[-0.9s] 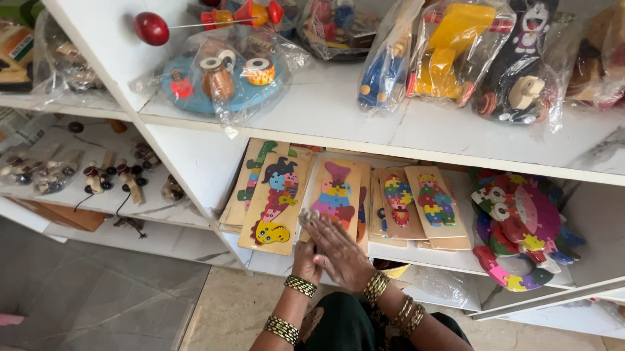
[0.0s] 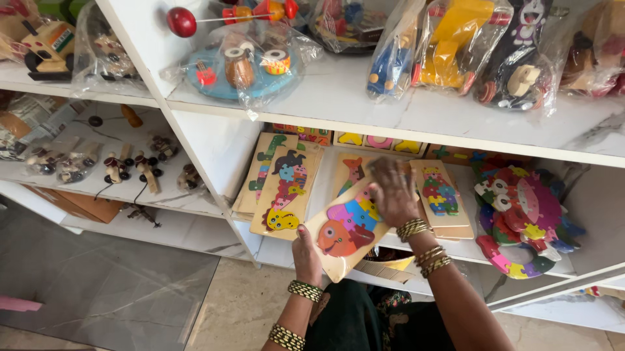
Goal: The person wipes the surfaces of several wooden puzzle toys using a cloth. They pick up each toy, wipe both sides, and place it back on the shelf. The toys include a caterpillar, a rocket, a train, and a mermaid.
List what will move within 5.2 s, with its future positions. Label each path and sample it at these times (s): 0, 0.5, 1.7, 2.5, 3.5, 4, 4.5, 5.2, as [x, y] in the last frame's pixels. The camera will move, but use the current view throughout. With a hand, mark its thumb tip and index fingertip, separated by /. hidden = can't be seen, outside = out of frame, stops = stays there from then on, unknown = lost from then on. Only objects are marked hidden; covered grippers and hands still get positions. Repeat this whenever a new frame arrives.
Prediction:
wooden puzzle board with orange-headed fish: [352, 222] [364, 219] [365, 211] [374, 222] [367, 221] [371, 215] [353, 203] [347, 195]
grey-beige wiping cloth: [385, 172] [360, 184] [329, 221] [422, 170] [381, 173] [322, 218] [313, 239] [341, 233]
left hand: [300, 228]/[320, 233] [300, 224]/[322, 228] [297, 222]/[314, 224] [316, 224]/[330, 236] [306, 224]/[328, 228] [304, 224]/[325, 223] [291, 225]/[320, 226] [292, 231]/[309, 227]
right hand: [370, 185]/[369, 161] [354, 211]/[354, 177] [325, 273]/[326, 230] [420, 168]/[418, 167] [380, 163]/[386, 145] [339, 245]/[329, 221] [334, 272]/[323, 241] [338, 255]/[338, 251]

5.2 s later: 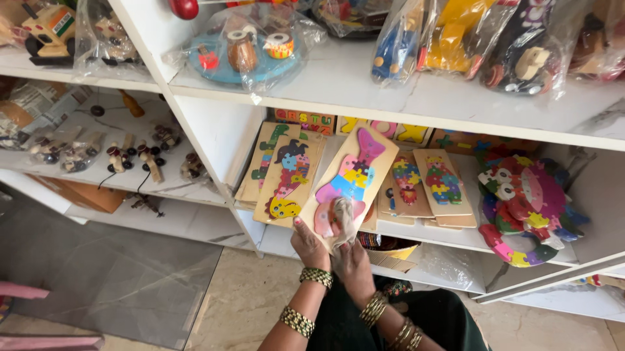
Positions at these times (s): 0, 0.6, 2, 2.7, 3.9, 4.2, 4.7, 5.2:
wooden puzzle board with orange-headed fish: [350, 185] [369, 196] [343, 201] [287, 181] [291, 175] stops
wooden puzzle board with orange-tailed dolphin: [354, 168] [354, 168] [354, 168] [354, 168] [342, 195] [343, 201] [361, 188] [361, 205]
grey-beige wiping cloth: [343, 222] [316, 226] [433, 192] [388, 201] [358, 235] [352, 258] [333, 244] [334, 255]
left hand: [294, 221]/[312, 217] [311, 216]/[328, 209] [282, 214]/[302, 212] [260, 213]/[263, 210] [324, 225]/[331, 225] [322, 222]/[328, 220] [315, 222]/[320, 242] [320, 221]/[328, 242]
right hand: [340, 245]/[340, 241] [317, 262]/[308, 229] [498, 186]/[484, 180] [351, 222]/[352, 201] [357, 256]/[342, 234] [358, 247]/[354, 239] [331, 247]/[327, 210] [334, 250]/[333, 209]

